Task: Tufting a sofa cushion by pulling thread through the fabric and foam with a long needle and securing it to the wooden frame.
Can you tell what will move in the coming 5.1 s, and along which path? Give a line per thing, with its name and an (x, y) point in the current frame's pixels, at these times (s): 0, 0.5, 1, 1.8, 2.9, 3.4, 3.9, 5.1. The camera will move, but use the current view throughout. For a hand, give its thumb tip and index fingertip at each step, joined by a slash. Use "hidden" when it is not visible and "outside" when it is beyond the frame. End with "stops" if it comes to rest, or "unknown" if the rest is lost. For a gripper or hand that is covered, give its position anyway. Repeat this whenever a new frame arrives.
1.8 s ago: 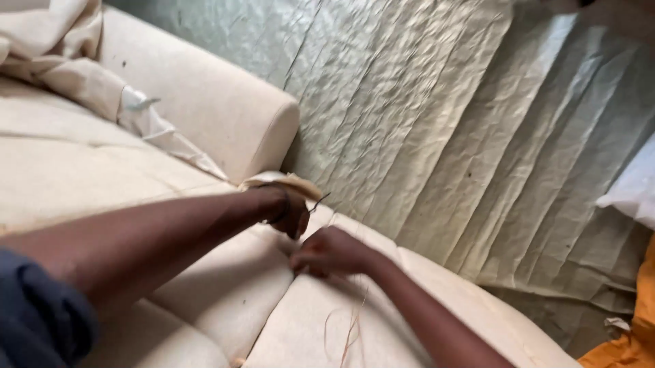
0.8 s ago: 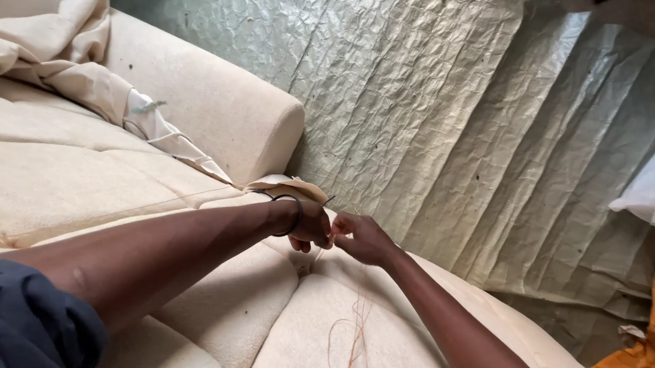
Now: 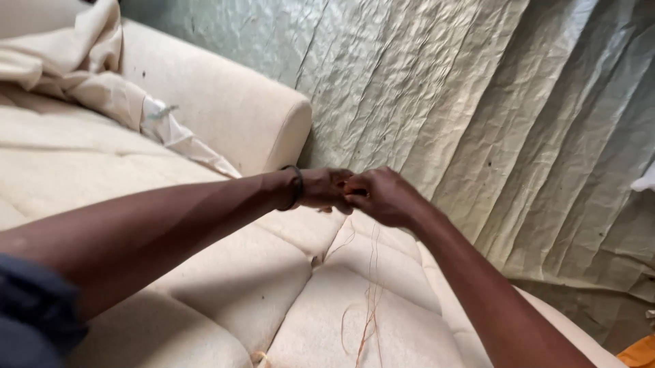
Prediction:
tan tufting thread: (343, 215) (347, 192) (348, 192) (356, 195) (343, 203) (336, 272) (331, 252) (322, 258)
left hand: (352, 212)/(359, 194) (330, 194)/(320, 216) (349, 202)/(334, 219) (359, 215)/(353, 195) (336, 152)/(324, 155) (303, 210)/(299, 201) (304, 255)/(314, 245) (310, 264)/(316, 265)
right hand: (349, 202)/(348, 208) (413, 179)/(407, 181) (354, 176)/(345, 182) (361, 166)/(356, 171) (379, 261)/(381, 276) unknown

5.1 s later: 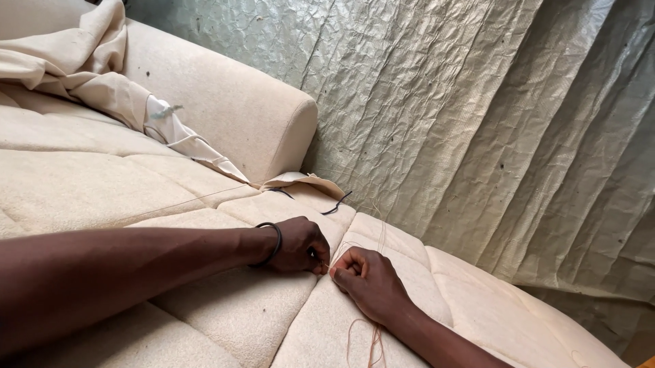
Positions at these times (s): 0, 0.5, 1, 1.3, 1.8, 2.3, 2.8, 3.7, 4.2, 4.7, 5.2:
tan tufting thread: (332, 262) (331, 262) (331, 263) (329, 265) (326, 263) (318, 242) (311, 226) (343, 245) hidden hidden hidden
left hand: (318, 268)/(325, 269) (317, 269)/(317, 267) (315, 268)/(319, 268) (313, 267)/(315, 268) (313, 269)/(318, 263) (316, 217)/(306, 214) (257, 171)/(273, 160) (289, 171)/(296, 156) (177, 355)/(243, 147) unknown
right hand: (339, 275)/(338, 279) (336, 274)/(338, 280) (335, 274)/(338, 280) (334, 271)/(338, 278) (329, 265)/(333, 271) (328, 267)/(329, 267) (330, 269)/(327, 262) (377, 214)/(369, 196) unknown

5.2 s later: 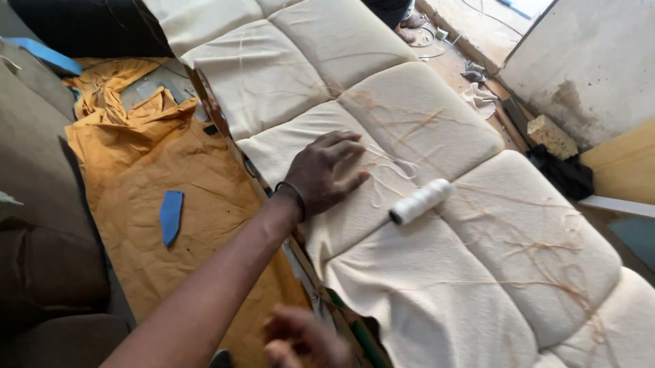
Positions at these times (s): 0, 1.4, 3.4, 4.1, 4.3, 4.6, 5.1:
long upholstery needle: hidden (356, 254) outside (613, 219) (633, 165) (596, 151) (502, 182)
left hand: (371, 174)/(366, 151) (330, 257)/(331, 259) unknown
right hand: (279, 337)/(275, 318) (350, 265)/(349, 263) outside (589, 200)/(577, 194) (599, 142)/(589, 136) (555, 126)/(545, 125) (464, 181)/(454, 183)

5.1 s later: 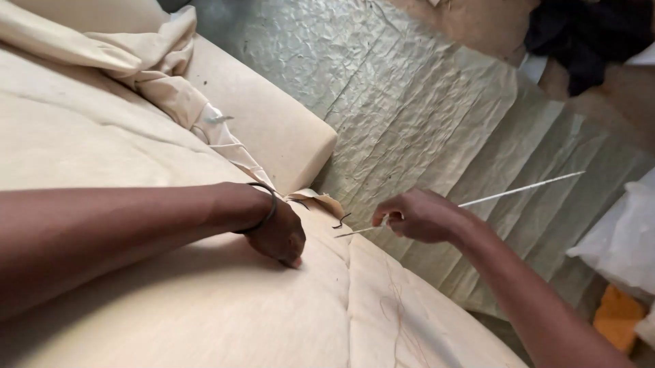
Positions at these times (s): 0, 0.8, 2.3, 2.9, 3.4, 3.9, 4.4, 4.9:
long upholstery needle: (461, 205) (384, 262) (466, 250) outside outside outside outside (127, 172)
left hand: (289, 264)/(280, 250) (339, 269)/(336, 272) (349, 219)/(343, 192) (137, 247)/(128, 198) outside outside outside outside
right hand: (389, 225)/(378, 226) (352, 252)/(351, 256) (328, 182)/(369, 189) (267, 330)/(297, 303) outside outside outside/(133, 350) outside/(54, 123)

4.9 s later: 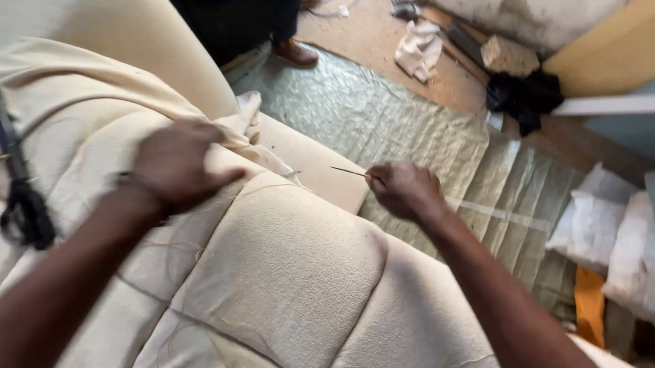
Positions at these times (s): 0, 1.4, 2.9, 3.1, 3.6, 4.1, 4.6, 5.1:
long upholstery needle: (446, 199) (375, 229) (386, 218) (383, 230) (384, 228) (413, 215) (396, 206) (386, 201)
long tan thread strand: hidden (346, 160) (346, 160) (346, 160) (346, 160) (346, 160) (346, 160) (319, 176)
left hand: (248, 175)/(228, 152) (350, 237)/(334, 243) (360, 230)/(349, 240) (359, 231)/(347, 242) (362, 222)/(356, 233) (362, 220)/(350, 231) (360, 221)/(352, 234) (319, 217)/(317, 220)
right hand: (371, 181)/(371, 187) (357, 230)/(357, 234) (357, 224)/(352, 227) (358, 233)/(353, 239) (363, 234)/(356, 236) (363, 231)/(373, 234) (355, 234)/(355, 238) (370, 221)/(370, 225)

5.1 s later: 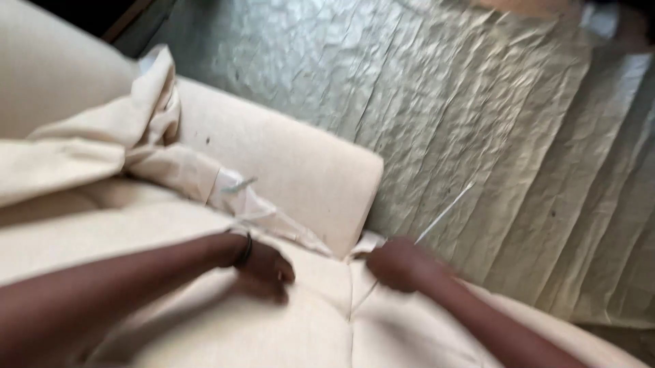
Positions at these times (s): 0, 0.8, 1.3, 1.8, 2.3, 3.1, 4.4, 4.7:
long upholstery needle: (411, 248) (356, 263) (346, 294) (347, 302) hidden hidden hidden hidden
long tan thread strand: (232, 269) (203, 275) (206, 273) (202, 307) hidden hidden hidden hidden
left hand: (283, 297)/(287, 283) (265, 253)/(269, 247) (271, 256)/(276, 254) (350, 200)/(339, 223) (484, 294)/(447, 308) unknown
right hand: (384, 278)/(385, 283) (331, 291)/(336, 299) (350, 279)/(350, 287) (350, 219)/(333, 186) outside unknown

